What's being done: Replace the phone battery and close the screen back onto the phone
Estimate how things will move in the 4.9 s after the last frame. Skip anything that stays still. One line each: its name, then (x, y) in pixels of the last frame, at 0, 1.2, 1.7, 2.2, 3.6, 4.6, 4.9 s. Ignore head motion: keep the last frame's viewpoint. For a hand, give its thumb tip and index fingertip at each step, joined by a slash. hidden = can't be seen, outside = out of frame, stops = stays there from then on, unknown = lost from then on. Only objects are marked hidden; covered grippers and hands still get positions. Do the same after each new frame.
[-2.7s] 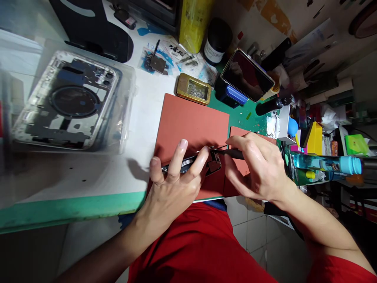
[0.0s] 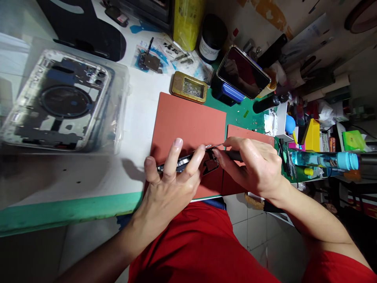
smartphone with black screen: (187, 163) (178, 162) (180, 161) hidden (183, 171) stops
black tweezers: (233, 156) hidden hidden (275, 171) (247, 160) stops
left hand: (195, 170)/(197, 165) (191, 181)/(213, 178) (190, 185)/(214, 165) unknown
right hand: (223, 149)/(224, 151) (212, 154)/(211, 153) (210, 152)/(208, 153) (277, 177)/(281, 177) (212, 168)/(205, 163) (205, 181)/(201, 182) (204, 179)/(200, 182)

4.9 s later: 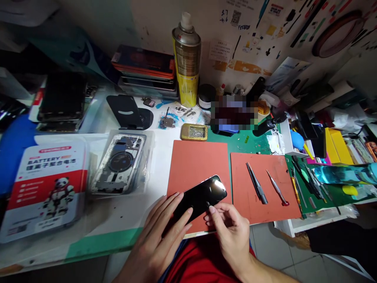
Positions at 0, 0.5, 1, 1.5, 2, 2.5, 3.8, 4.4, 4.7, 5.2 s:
smartphone with black screen: (196, 200) (196, 202) (207, 207) (209, 236) (211, 221) (212, 222) (213, 223) (212, 224) (213, 227) (213, 228)
left hand: (179, 224)/(192, 209) (183, 220)/(191, 202) (199, 220)/(198, 197) (190, 204)/(212, 195) (202, 216)/(194, 189) (202, 218)/(200, 192) (201, 216)/(199, 191) (200, 217)/(203, 193) (201, 217)/(205, 195) (200, 217)/(204, 196)
right hand: (212, 209)/(210, 212) (213, 209)/(212, 214) (214, 215)/(212, 212) (219, 236)/(211, 223) (218, 250)/(226, 222) (219, 245)/(225, 224) (222, 246)/(227, 220) stops

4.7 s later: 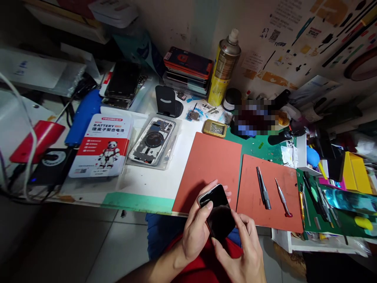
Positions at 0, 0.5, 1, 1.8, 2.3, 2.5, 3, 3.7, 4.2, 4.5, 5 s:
left hand: (210, 200)/(215, 184) (209, 200)/(214, 185) (209, 201)/(214, 186) (212, 203)/(219, 187) (213, 202)/(220, 187) (213, 202)/(221, 187) (211, 200)/(219, 185) (213, 198)/(222, 185) (221, 206)/(226, 188) (225, 211)/(229, 192) (225, 213)/(229, 193)
right hand: (221, 235)/(230, 211) (220, 235)/(230, 211) (221, 233)/(231, 214) (220, 234)/(232, 215) (221, 235)/(233, 213) (222, 236)/(234, 214) (221, 234)/(233, 213) (220, 236)/(234, 213) (222, 235)/(237, 214) stops

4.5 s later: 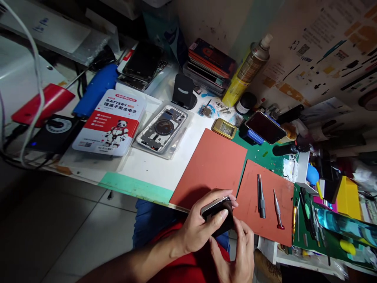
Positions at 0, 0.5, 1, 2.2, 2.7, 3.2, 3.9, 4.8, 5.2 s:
left hand: (226, 212)/(232, 194) (226, 214)/(233, 195) (224, 210)/(233, 194) (221, 201)/(227, 186) (220, 194)/(221, 181) (221, 195)/(222, 180) (221, 196)/(223, 181) (221, 198)/(227, 184) (222, 198)/(228, 184)

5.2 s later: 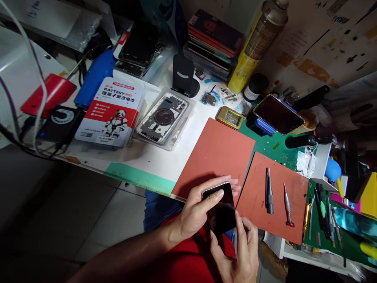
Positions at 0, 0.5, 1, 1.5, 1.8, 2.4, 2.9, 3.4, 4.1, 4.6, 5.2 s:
smartphone with black screen: (220, 208) (220, 207) (219, 206) (217, 206) (218, 208) (217, 209) (218, 214) (218, 217) (215, 209) (216, 208) (226, 216)
left hand: (224, 193)/(231, 178) (223, 189)/(229, 175) (226, 189)/(227, 177) (222, 182)/(221, 173) (221, 182)/(221, 174) (223, 181)/(221, 173) (227, 188)/(224, 180) (228, 191)/(224, 182) (230, 196)/(213, 174) (231, 195)/(214, 172) (229, 213)/(237, 205)
right hand: (216, 228)/(237, 212) (216, 229)/(239, 212) (215, 226)/(235, 217) (214, 234)/(233, 227) (212, 239)/(233, 230) (212, 238)/(233, 228) (231, 215)/(222, 211) (231, 214)/(220, 220) (234, 230)/(221, 228) (236, 230)/(224, 231) (252, 207)/(251, 191)

